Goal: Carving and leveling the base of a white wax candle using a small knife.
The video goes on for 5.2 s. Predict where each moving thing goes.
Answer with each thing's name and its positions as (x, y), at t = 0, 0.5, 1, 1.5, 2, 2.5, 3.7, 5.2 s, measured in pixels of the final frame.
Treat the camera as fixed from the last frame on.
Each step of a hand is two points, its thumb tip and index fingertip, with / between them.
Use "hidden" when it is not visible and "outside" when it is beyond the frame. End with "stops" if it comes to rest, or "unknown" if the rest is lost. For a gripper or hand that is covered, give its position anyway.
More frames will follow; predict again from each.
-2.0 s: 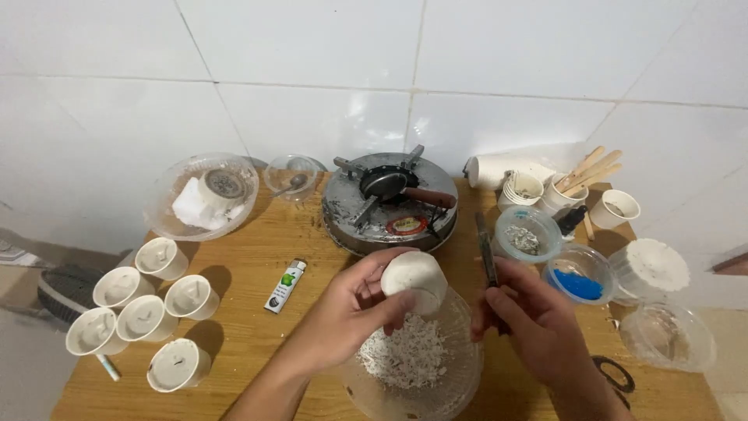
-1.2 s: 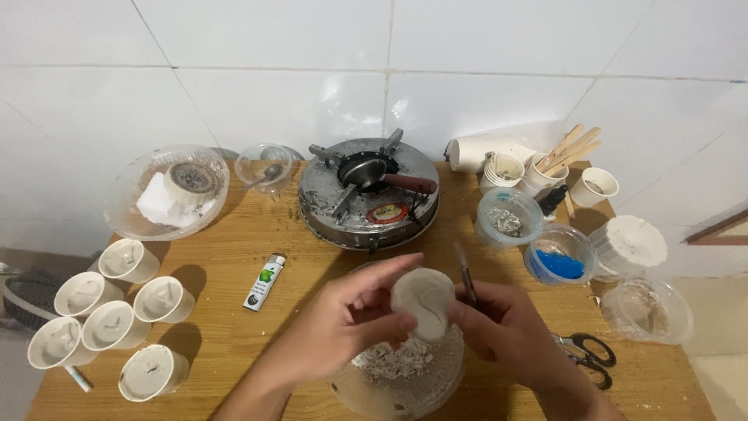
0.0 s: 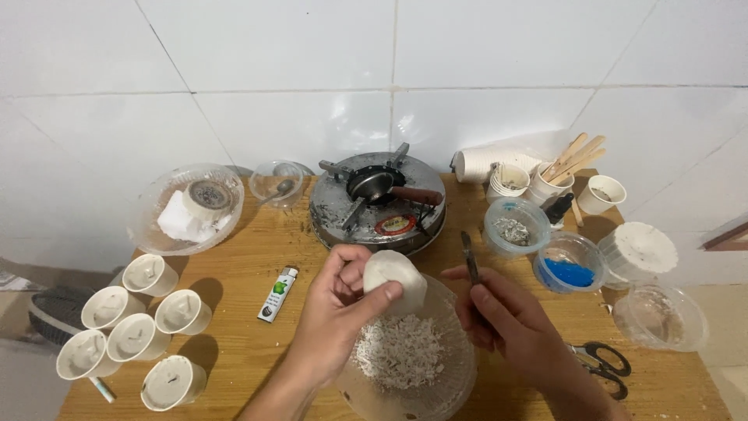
white wax candle: (394, 282) (398, 286) (400, 284) (407, 290) (419, 294) (411, 293) (413, 294) (428, 286)
small dark craft knife: (475, 277) (461, 286) (463, 304) (450, 317) (454, 325) (453, 325) (459, 329) (466, 303)
left hand: (395, 290)/(376, 267) (400, 295)/(391, 268) (413, 300)/(386, 283) (415, 308)/(416, 261) (422, 314)/(409, 261) (414, 307)/(398, 264) (408, 304)/(400, 267) (418, 308)/(420, 271)
right hand: (475, 290)/(445, 276) (464, 300)/(440, 284) (464, 311)/(445, 266) (442, 324)/(438, 260) (435, 326)/(439, 258) (432, 327)/(434, 263) (439, 327)/(436, 264) (474, 327)/(461, 332)

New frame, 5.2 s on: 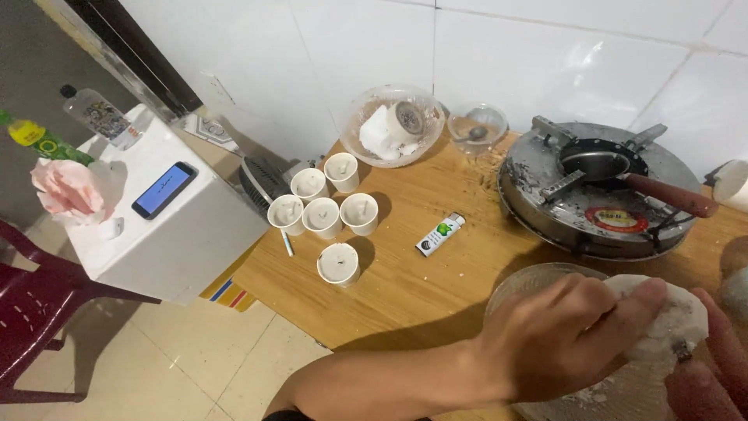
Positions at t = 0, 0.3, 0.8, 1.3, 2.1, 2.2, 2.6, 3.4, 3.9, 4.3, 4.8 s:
white wax candle: (660, 316) (660, 318) (649, 325) (648, 327) (649, 330) (648, 331) (648, 332) (645, 331) (642, 327) (583, 248) (591, 240)
small dark craft knife: (686, 358) (688, 357) (676, 370) (674, 371) (678, 371) (680, 371) (680, 370) (682, 370) (684, 362) (706, 389) (690, 374)
left hand: (625, 332)/(660, 294) (624, 338)/(659, 295) (621, 335)/(654, 293) (625, 330)/(654, 295) (628, 334)/(653, 297) (632, 345)/(653, 297) (624, 339)/(654, 299) (625, 343)/(652, 300) (621, 329)/(653, 295) (594, 270)/(595, 236) (595, 267)/(599, 235)
right hand: (689, 392)/(656, 385) (686, 374)/(689, 306) (673, 369)/(674, 300) (670, 370)/(669, 304) (673, 367)/(668, 304) (676, 370)/(666, 306) (677, 367)/(667, 305) (681, 368)/(669, 309) (683, 367)/(667, 311) (670, 361)/(669, 314) (677, 360)/(650, 324)

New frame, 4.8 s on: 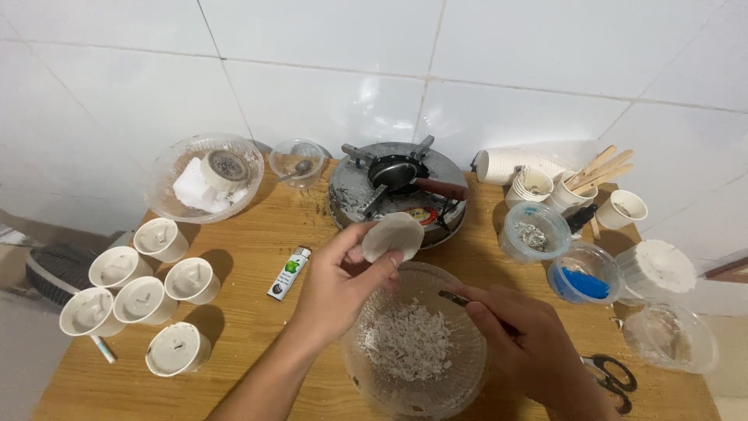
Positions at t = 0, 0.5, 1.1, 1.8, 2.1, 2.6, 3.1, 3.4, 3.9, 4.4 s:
white wax candle: (393, 239) (398, 241) (430, 276) (458, 292) (459, 291) (449, 275) (439, 266) (432, 262) stops
small dark craft knife: (482, 315) (468, 321) (502, 290) (499, 283) (498, 281) (506, 279) (506, 287) (502, 283) stops
left hand: (400, 260)/(398, 232) (397, 260)/(401, 241) (417, 297)/(432, 261) (444, 313)/(465, 285) (446, 313)/(467, 286) (440, 304)/(456, 269) (432, 292)/(446, 259) (427, 289)/(433, 252) (429, 285)/(433, 254) (418, 278)/(428, 257)
right hand: (471, 308)/(452, 287) (473, 329)/(452, 306) (496, 303)/(489, 273) (490, 303)/(474, 268) (492, 304)/(476, 268) (506, 295)/(489, 253) (502, 299)/(490, 260) (499, 299)/(486, 260) (499, 304)/(484, 269) (503, 305)/(493, 270)

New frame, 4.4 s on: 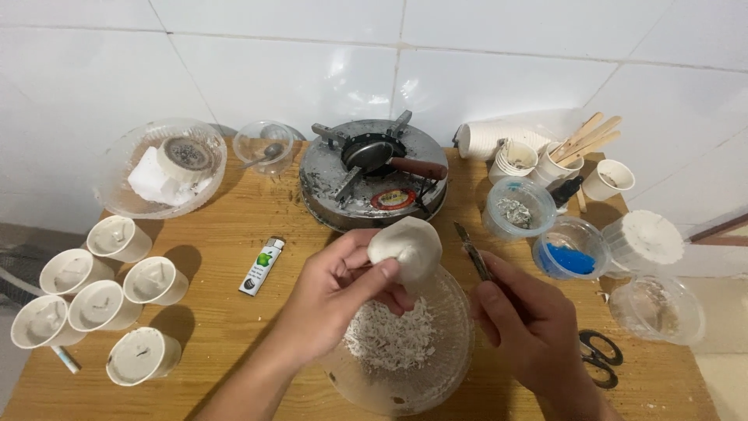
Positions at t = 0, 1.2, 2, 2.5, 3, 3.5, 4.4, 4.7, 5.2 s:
white wax candle: (406, 249) (382, 255) (405, 283) (413, 292) (416, 292) (397, 276) (400, 293) stops
small dark craft knife: (480, 265) (477, 282) (461, 316) (461, 324) (468, 325) (461, 308) (454, 319) stops
left hand: (393, 267)/(404, 243) (384, 259)/(373, 236) (395, 259)/(410, 257) (404, 270)/(422, 265) (407, 275)/(426, 264) (395, 258)/(410, 246) (386, 264)/(409, 263) stops
right hand: (486, 289)/(475, 253) (484, 287)/(460, 271) (448, 324)/(439, 260) (440, 334)/(440, 266) (441, 332)/(440, 266) (428, 310)/(427, 246) (422, 324)/(416, 260) stops

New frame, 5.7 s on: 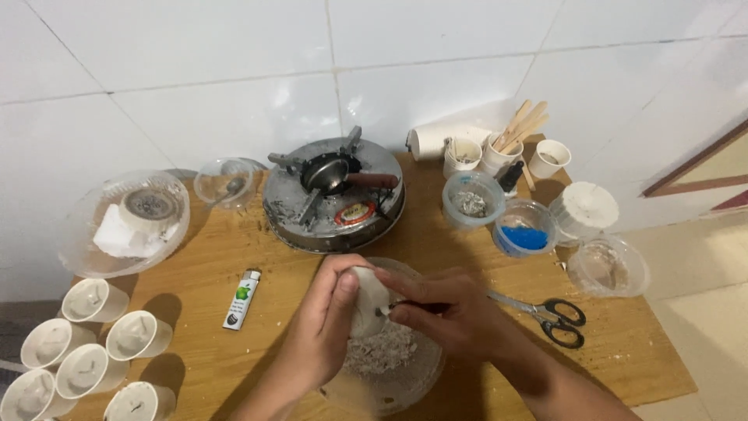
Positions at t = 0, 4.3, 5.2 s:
white wax candle: (367, 301) (315, 253) (331, 258)
small dark craft knife: (421, 309) (449, 297) (441, 223)
left hand: (350, 278)/(372, 274) (308, 244)/(309, 223) (328, 248)/(330, 231)
right hand: (392, 315)/(377, 272) (555, 404)/(579, 415) (440, 234)/(430, 230)

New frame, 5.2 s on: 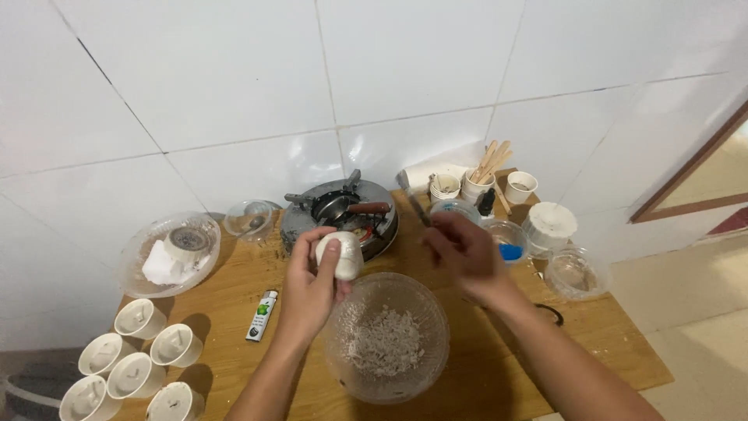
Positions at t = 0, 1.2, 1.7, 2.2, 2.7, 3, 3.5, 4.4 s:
white wax candle: (339, 255) (358, 271) (368, 278) (378, 282) (377, 284) stops
small dark craft knife: (428, 225) (417, 275) (416, 283) (420, 295) stops
left hand: (335, 245)/(338, 235) (363, 273)/(358, 246) (364, 273)/(370, 255) (367, 277)/(375, 260) (369, 281)/(376, 261) (371, 282)/(377, 262) (371, 285)/(379, 264) (366, 281)/(376, 263)
right hand: (429, 235)/(422, 233) (419, 282)/(399, 270) (413, 290)/(393, 276) (408, 307)/(391, 261) (409, 308)/(390, 267) (408, 305)/(386, 264) (408, 311)/(388, 272) (405, 305)/(386, 273)

